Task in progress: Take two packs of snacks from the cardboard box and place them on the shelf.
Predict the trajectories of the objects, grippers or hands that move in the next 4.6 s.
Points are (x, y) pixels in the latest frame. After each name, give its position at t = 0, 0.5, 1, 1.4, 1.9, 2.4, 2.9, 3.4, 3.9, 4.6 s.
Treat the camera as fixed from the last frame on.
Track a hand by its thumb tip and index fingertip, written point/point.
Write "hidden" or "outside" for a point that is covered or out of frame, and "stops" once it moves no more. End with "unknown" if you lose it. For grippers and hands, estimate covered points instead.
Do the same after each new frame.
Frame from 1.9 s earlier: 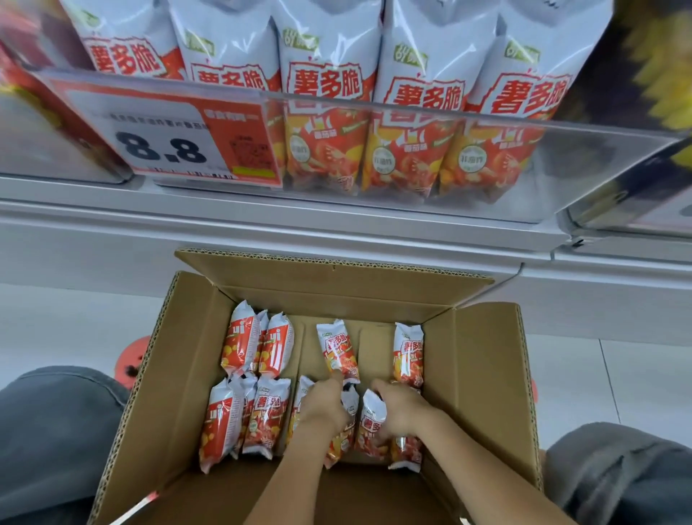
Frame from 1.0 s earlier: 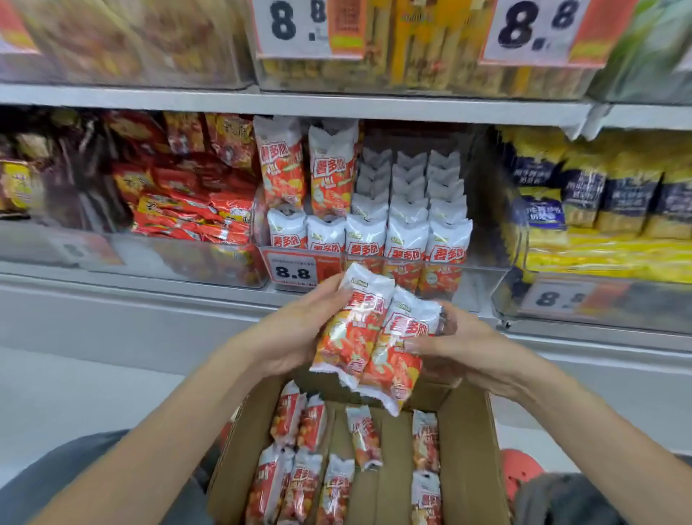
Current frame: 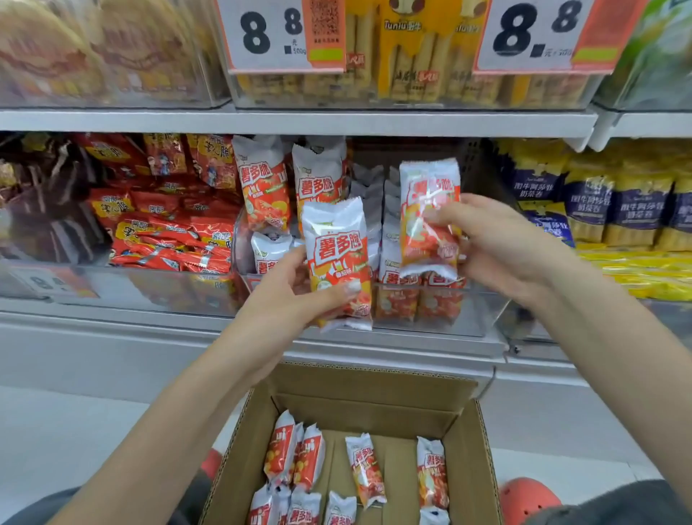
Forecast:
red and white snack pack: (430, 217) (379, 155) (367, 160) (364, 155) (364, 155) hidden hidden hidden hidden hidden
red and white snack pack: (337, 263) (338, 234) (339, 229) (346, 224) (392, 168) (367, 169) stops
red and white snack pack: (434, 517) (434, 517) (434, 517) (434, 517) (434, 517) (434, 517) (434, 517) (434, 517) (434, 517) outside
red and white snack pack: (341, 511) (341, 511) (341, 511) (341, 511) (341, 511) (341, 511) (341, 511) (341, 511) (341, 511) outside
left hand: (361, 291)/(346, 251) (361, 261)/(342, 219) (360, 258)/(345, 217) (366, 246)/(339, 218) (377, 271)/(373, 238) (354, 298)/(354, 279) (354, 297)/(354, 279) (360, 317)/(345, 312) (317, 478)/(312, 458) outside/(329, 489)
right hand: (421, 220)/(414, 213) (368, 136)/(380, 134) (364, 159)/(375, 141) (375, 152)/(376, 156) (387, 143)/(399, 142) (348, 151)/(367, 131) (355, 159)/(390, 139) (372, 227)/(397, 209) (400, 478)/(401, 456) outside/(438, 519)

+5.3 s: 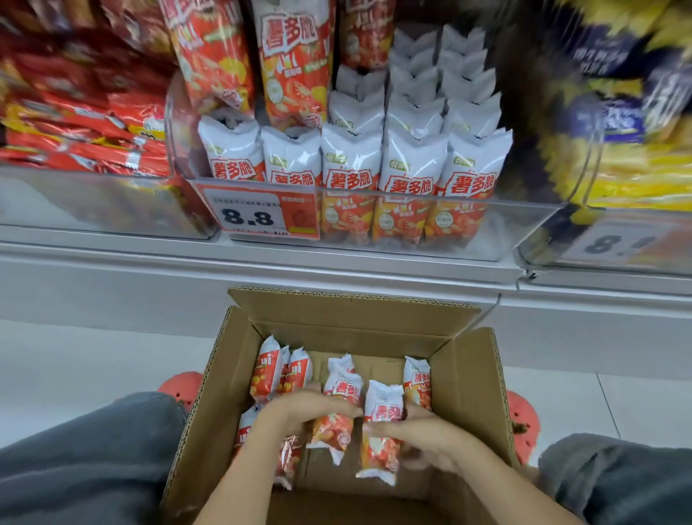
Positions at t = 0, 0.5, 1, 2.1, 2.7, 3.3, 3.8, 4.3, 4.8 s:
red and white snack pack: (381, 430) hidden outside outside outside stops
red and white snack pack: (336, 417) (372, 332) (356, 78) (321, 94) (382, 10) (352, 41) stops
red and white snack pack: (339, 365) (339, 365) (339, 365) (339, 365) (339, 365) (339, 365) (339, 365) (339, 365) (350, 380)
red and white snack pack: (296, 371) (296, 371) (296, 371) (296, 371) (296, 371) (296, 371) (296, 371) (296, 371) (317, 367)
left hand: (370, 415)/(349, 400) (411, 305)/(377, 219) (406, 181)/(375, 98) (371, 143)/(315, 78) (372, 138)/(332, 53) (342, 164)/(320, 124) (363, 276)/(355, 269) (305, 385)/(291, 363) (324, 392)/(306, 369)
right hand: (358, 433)/(371, 412) (448, 277)/(416, 243) outside (333, 35)/(390, 3) outside (324, 50)/(385, 29) (392, 239)/(409, 229) (358, 402)/(371, 377) (348, 393)/(361, 377)

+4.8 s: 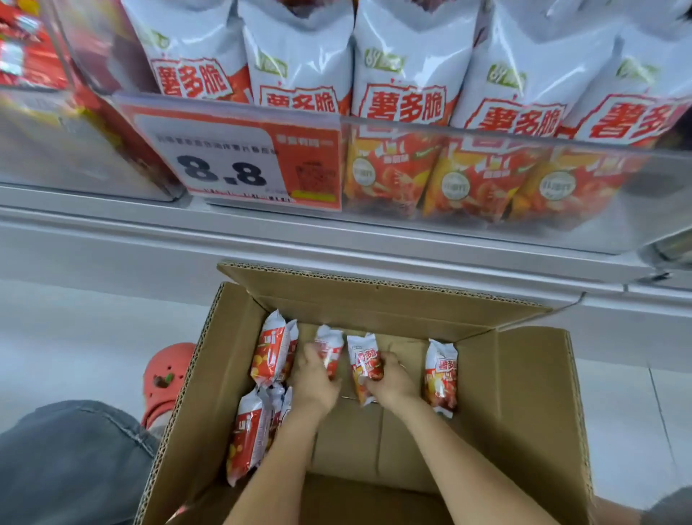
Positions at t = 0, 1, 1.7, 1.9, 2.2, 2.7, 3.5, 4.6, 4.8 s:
red and white snack pack: (365, 368) (460, 418) hidden hidden hidden outside outside outside outside
red and white snack pack: (328, 350) (390, 407) hidden hidden hidden hidden hidden hidden hidden
left hand: (335, 378)/(316, 351) (415, 356)/(399, 346) unknown
right hand: (362, 380)/(377, 361) (392, 360)/(385, 350) unknown

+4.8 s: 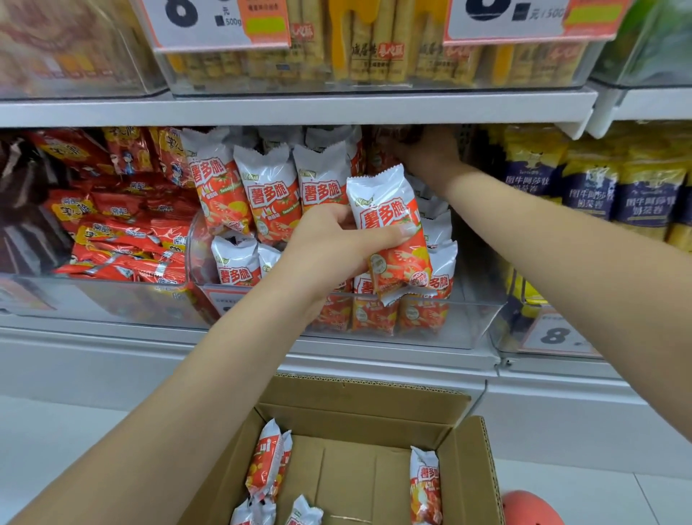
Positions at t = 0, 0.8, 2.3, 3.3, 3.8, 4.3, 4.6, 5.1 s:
red and white snack pack: (390, 233) (397, 148) (383, 159) stops
red and white snack pack: (304, 512) (304, 512) (304, 512) (300, 523) (318, 516) (359, 433) (382, 378) (391, 298)
red and white snack pack: (266, 513) (266, 513) (266, 513) outside outside (299, 441) (303, 381) (301, 315)
left hand: (411, 229)/(400, 222) (413, 253)/(390, 214) (305, 458)/(311, 441) outside/(256, 518) (295, 521)/(288, 499) (316, 371)/(328, 372) (325, 401)/(335, 334) (318, 303)/(333, 299)
right hand: (377, 140)/(403, 126) (392, 114)/(409, 109) (329, 458)/(322, 440) (291, 522)/(299, 510) (310, 499)/(312, 501) (355, 402)/(332, 396) (378, 355)/(358, 335) (387, 269)/(373, 285)

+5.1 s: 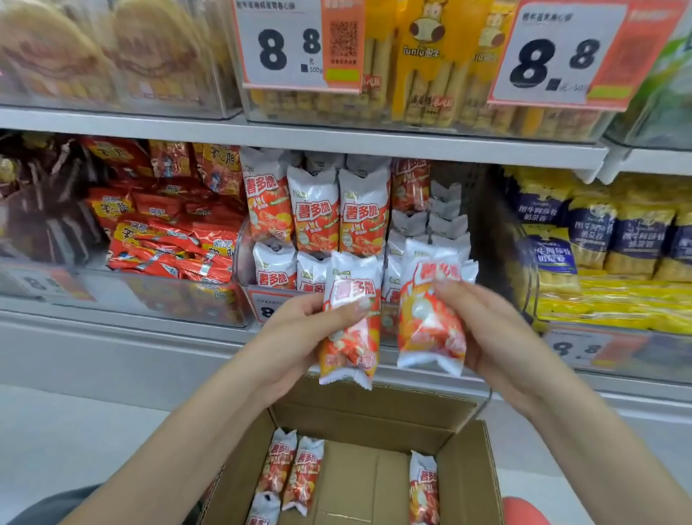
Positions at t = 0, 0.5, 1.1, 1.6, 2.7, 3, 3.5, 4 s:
red and white snack pack: (431, 308) (418, 189) (412, 195) (418, 196) (402, 187) stops
red and white snack pack: (350, 319) (340, 309) (341, 311) (341, 310) (430, 202) (411, 209) (410, 210) (414, 206)
left hand: (367, 309)/(370, 307) (357, 299)/(362, 297) (357, 304)/(360, 296) (356, 301)/(361, 298) (377, 296)/(369, 267) (375, 302)/(369, 276) (369, 306)/(362, 279) (325, 446)/(328, 420)
right hand: (428, 284)/(409, 297) (416, 147)/(438, 150) (401, 179)/(420, 182) (405, 181)/(434, 177) (428, 201)/(435, 187) (402, 210)/(422, 197) (405, 214)/(430, 196) (381, 426)/(391, 425)

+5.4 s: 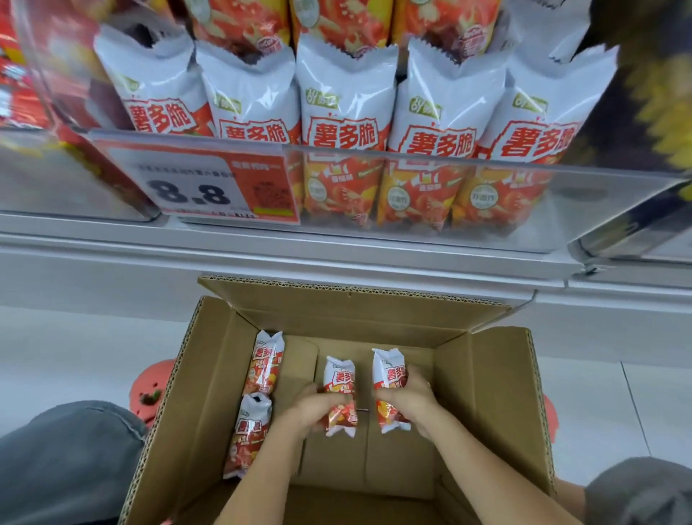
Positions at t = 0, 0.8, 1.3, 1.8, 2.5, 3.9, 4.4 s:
red and white snack pack: (390, 390) hidden outside outside outside hidden hidden
red and white snack pack: (339, 396) hidden hidden hidden hidden outside outside

